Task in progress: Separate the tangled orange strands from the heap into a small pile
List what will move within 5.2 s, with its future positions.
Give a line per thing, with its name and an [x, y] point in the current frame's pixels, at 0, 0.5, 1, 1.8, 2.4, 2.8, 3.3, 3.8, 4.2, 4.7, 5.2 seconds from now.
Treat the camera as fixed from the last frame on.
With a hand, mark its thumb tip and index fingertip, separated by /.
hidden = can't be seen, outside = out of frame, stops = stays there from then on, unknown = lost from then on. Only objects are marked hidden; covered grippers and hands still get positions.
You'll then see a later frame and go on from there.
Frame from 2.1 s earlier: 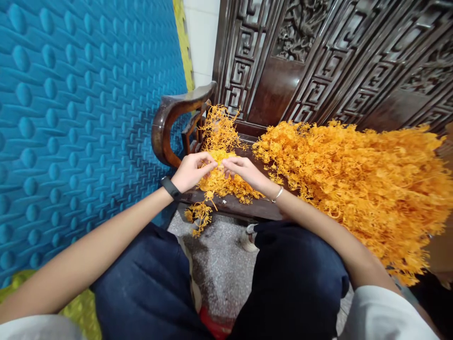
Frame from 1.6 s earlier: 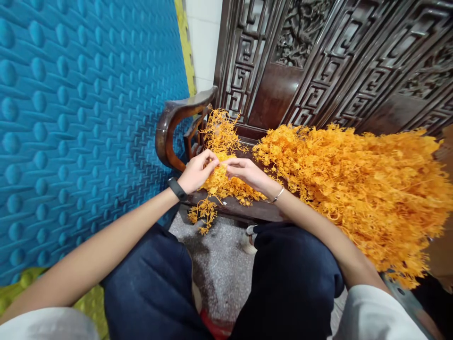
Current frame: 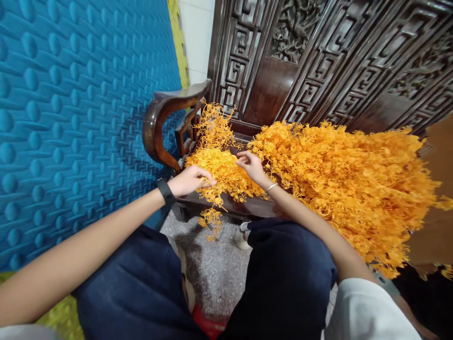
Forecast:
orange branching plastic sprig: [212, 202] [207, 199] [208, 204] [227, 207] [208, 206] [208, 204] [228, 207] [219, 207] [206, 202] [205, 199] [198, 200]
left hand: [215, 184]/[215, 188] [213, 179]/[212, 181] [215, 174]/[211, 176] [236, 188]/[235, 180] [224, 178]/[220, 187] [224, 170]/[219, 180] [239, 187]/[236, 199] [241, 195]/[232, 190] [225, 182]/[221, 181] [223, 173]/[219, 173] [211, 165]/[201, 171]
right hand: [235, 161]/[238, 157] [215, 163]/[216, 165] [221, 185]/[226, 191] [229, 185]/[225, 179] [231, 170]/[233, 167] [229, 163]/[225, 161] [241, 164]/[242, 160] [240, 159]/[238, 152] [232, 168]/[229, 169] [224, 186]/[223, 176] [226, 170]/[227, 169]

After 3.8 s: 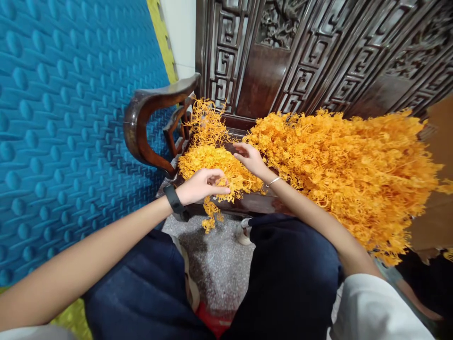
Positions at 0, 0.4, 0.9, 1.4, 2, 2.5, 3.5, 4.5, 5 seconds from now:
orange branching plastic sprig: [212, 207] [199, 203] [196, 200] [190, 202] [202, 204] [189, 212] [200, 210] [203, 206] [207, 211]
left hand: [234, 193]/[225, 189] [217, 181]/[213, 180] [213, 172]/[210, 172] [201, 165]/[191, 171] [215, 186]/[212, 162] [209, 181]/[199, 187] [208, 189]/[205, 199] [207, 185]/[197, 187] [203, 192]/[209, 171]
right hand: [234, 155]/[231, 148] [221, 166]/[220, 167] [215, 186]/[214, 175] [215, 169]/[217, 168] [213, 171]/[214, 168] [203, 183]/[202, 170] [233, 169]/[236, 168] [207, 201]/[206, 199] [208, 196]/[209, 192]

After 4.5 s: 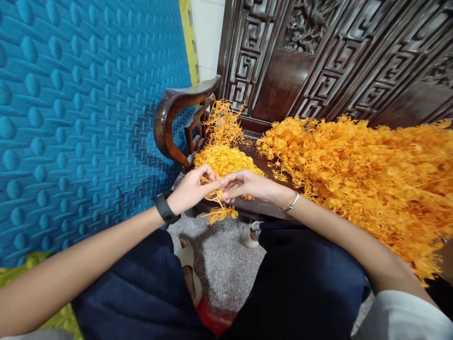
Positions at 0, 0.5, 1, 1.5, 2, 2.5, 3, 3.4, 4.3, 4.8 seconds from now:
orange branching plastic sprig: [219, 200] [222, 205] [212, 201] [219, 201] [211, 206] [215, 202] [205, 202] [209, 200] [210, 201] [220, 200]
left hand: [224, 181]/[213, 182] [219, 187]/[227, 167] [229, 190]/[222, 194] [230, 179]/[225, 189] [222, 188]/[215, 197] [224, 189]/[213, 187] [221, 182]/[229, 177] [220, 183]/[225, 183] [229, 178]/[216, 190] [234, 169]/[220, 185]
right hand: [223, 195]/[222, 194] [224, 192]/[225, 188] [229, 184]/[230, 184] [234, 173]/[237, 175] [258, 158]/[260, 158] [252, 167]/[251, 166] [240, 168]/[239, 168] [227, 193]/[213, 179] [230, 173]/[234, 172] [238, 163]/[242, 162]

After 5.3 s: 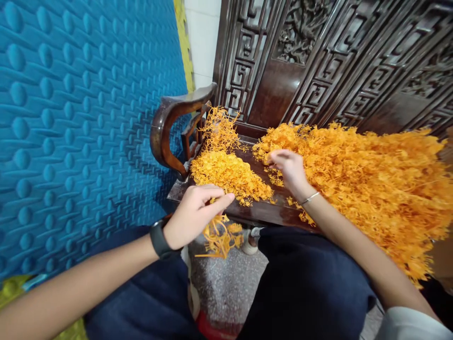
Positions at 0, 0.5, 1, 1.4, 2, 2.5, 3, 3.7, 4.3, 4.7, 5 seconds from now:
orange branching plastic sprig: [219, 233] [216, 224] [224, 215] [224, 211] [221, 200] [208, 206] [217, 208] [193, 210] [206, 210] [210, 208] [212, 205]
left hand: [234, 194]/[217, 215] [235, 202]/[217, 215] [228, 205]/[225, 202] [227, 192]/[230, 187] [229, 186]/[211, 189] [220, 197]/[220, 184] [226, 189]/[221, 197] [206, 193]/[199, 199] [216, 178]/[219, 192] [220, 170]/[229, 182] [217, 167]/[229, 173]
right hand: [268, 155]/[270, 156] [250, 170]/[252, 170] [251, 164]/[247, 166] [239, 169]/[235, 173] [224, 186]/[226, 184] [224, 184]/[225, 182] [225, 191]/[228, 186] [259, 176]/[261, 174] [253, 170]/[252, 167] [233, 180]/[231, 184] [218, 191]/[219, 190]

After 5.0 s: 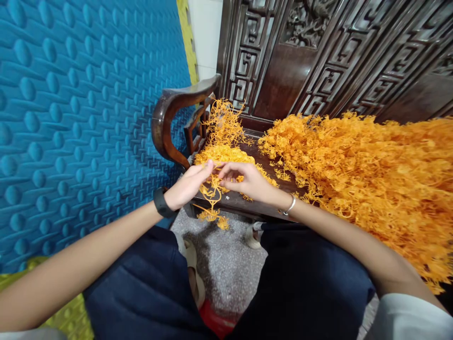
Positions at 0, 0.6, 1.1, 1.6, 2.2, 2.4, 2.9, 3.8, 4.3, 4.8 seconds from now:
orange branching plastic sprig: [212, 198] [222, 196] [211, 201] [215, 210] [214, 207] [215, 211] [212, 210] [212, 208] [216, 205] [215, 198]
left hand: [218, 160]/[230, 166] [219, 174]/[213, 182] [221, 176]/[213, 184] [224, 180]/[215, 195] [228, 176]/[220, 188] [226, 172]/[219, 184] [220, 167]/[215, 179] [229, 175]/[219, 185] [228, 170]/[216, 172] [227, 172]/[218, 182]
right hand: [219, 184]/[220, 183] [222, 175]/[227, 171] [219, 180]/[220, 180] [233, 175]/[236, 178] [237, 158]/[241, 165] [233, 153]/[239, 160] [224, 142]/[229, 150] [258, 160]/[259, 158] [242, 159]/[244, 157] [223, 169]/[225, 167]

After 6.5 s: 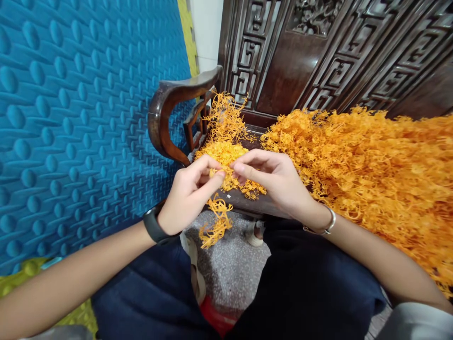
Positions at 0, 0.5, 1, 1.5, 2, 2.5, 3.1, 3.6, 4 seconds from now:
orange branching plastic sprig: [217, 214] [213, 228] [216, 228] [215, 230] [214, 227] [209, 235] [206, 225] [206, 230] [204, 227]
left hand: [226, 175]/[222, 180] [231, 195]/[224, 201] [234, 189]/[229, 195] [231, 196]/[228, 202] [230, 193]/[224, 192] [230, 202]/[223, 203] [232, 191]/[228, 197] [228, 198]/[226, 191] [229, 196]/[228, 197]
right hand: [235, 168]/[233, 172] [235, 190]/[237, 192] [242, 178]/[249, 193] [236, 178]/[250, 193] [241, 191]/[238, 188] [245, 205]/[232, 200] [247, 203]/[233, 201] [241, 197]/[235, 196] [238, 193]/[237, 196]

